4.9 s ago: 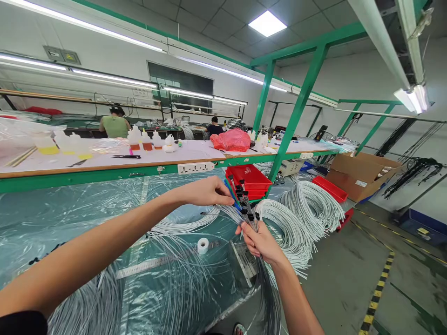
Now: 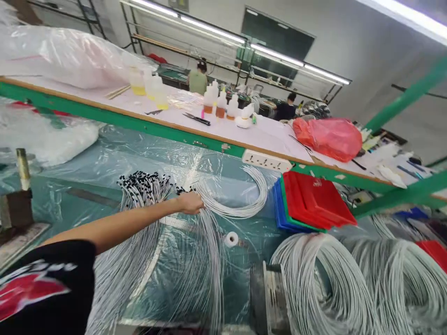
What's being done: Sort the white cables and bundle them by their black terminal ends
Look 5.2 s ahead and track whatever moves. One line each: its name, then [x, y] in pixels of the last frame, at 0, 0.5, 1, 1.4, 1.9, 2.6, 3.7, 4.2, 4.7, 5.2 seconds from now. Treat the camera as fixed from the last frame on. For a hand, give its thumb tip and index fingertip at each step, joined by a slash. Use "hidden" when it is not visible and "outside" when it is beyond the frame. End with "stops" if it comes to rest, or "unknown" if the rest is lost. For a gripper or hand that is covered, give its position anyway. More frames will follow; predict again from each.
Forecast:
bundle of white cables with black ends: hidden hidden hidden [302, 329] outside outside outside outside outside outside
left hand: [198, 210]/[199, 209] [208, 211]/[211, 205] [246, 284]/[251, 263] [291, 334]/[294, 315] [289, 334]/outside [286, 316]/[273, 313] [272, 304]/[257, 295] [271, 312]/[263, 290] outside/[276, 331] [283, 313]/[277, 304]

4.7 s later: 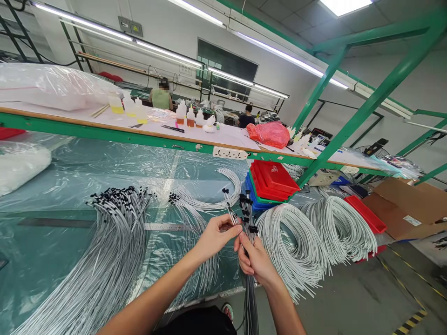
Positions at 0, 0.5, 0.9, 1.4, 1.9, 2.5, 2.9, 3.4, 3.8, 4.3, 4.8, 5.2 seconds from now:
left hand: [244, 226]/[240, 231] [242, 219]/[241, 222] [236, 206]/[233, 214] [228, 197]/[226, 200] [253, 230]/[250, 230] [250, 219]/[244, 217] [248, 217]/[244, 214] [244, 206]/[242, 207] [242, 199]/[240, 199] [250, 207]/[243, 214] [246, 204]/[241, 210] [245, 203]/[241, 209]

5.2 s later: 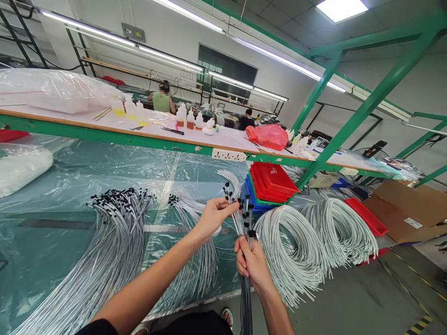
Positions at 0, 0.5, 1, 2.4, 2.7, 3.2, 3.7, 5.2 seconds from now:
left hand: [242, 203]/[239, 210] [239, 201]/[238, 199] [244, 209]/[241, 206] [242, 207]/[241, 205] [242, 207]/[240, 205] [243, 208]/[241, 205] [241, 206]/[238, 210] unknown
right hand: [241, 236]/[236, 251] [241, 237]/[235, 252] [244, 244]/[238, 261] [243, 242]/[237, 259] [243, 242]/[237, 259] [242, 242]/[236, 259] [244, 235]/[234, 249] unknown

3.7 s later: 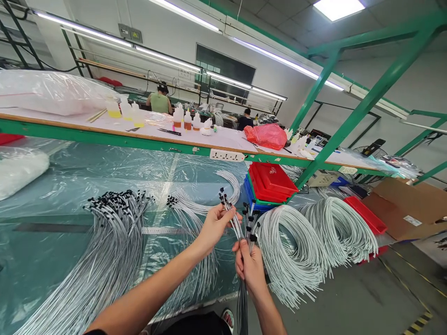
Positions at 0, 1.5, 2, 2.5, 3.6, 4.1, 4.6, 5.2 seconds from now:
bundle of white cables with black ends: [244, 249] hidden hidden [247, 208] [231, 246] [235, 249] [233, 252] [235, 256]
small bunch of black-tipped white cables: [236, 229] hidden [200, 237] [200, 237] hidden hidden hidden hidden

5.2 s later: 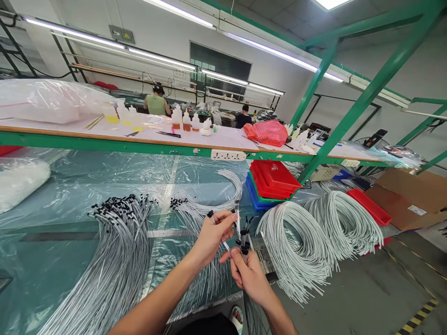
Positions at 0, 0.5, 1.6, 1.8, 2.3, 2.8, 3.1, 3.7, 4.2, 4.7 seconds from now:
left hand: [241, 215]/[233, 226] [239, 213]/[236, 221] [230, 208]/[230, 216] [237, 212]/[238, 218] [250, 227]/[247, 234] [239, 211]/[241, 225] [239, 211]/[240, 224] [254, 236]/[253, 226] [248, 221]/[242, 230] [250, 223]/[245, 230]
right hand: [232, 248]/[220, 265] [232, 249]/[222, 264] [239, 245]/[228, 256] [239, 245]/[234, 264] [240, 243]/[243, 271] [240, 239]/[240, 263] [243, 236]/[240, 265] [239, 240]/[240, 262] [249, 237]/[238, 251] [247, 234]/[243, 255]

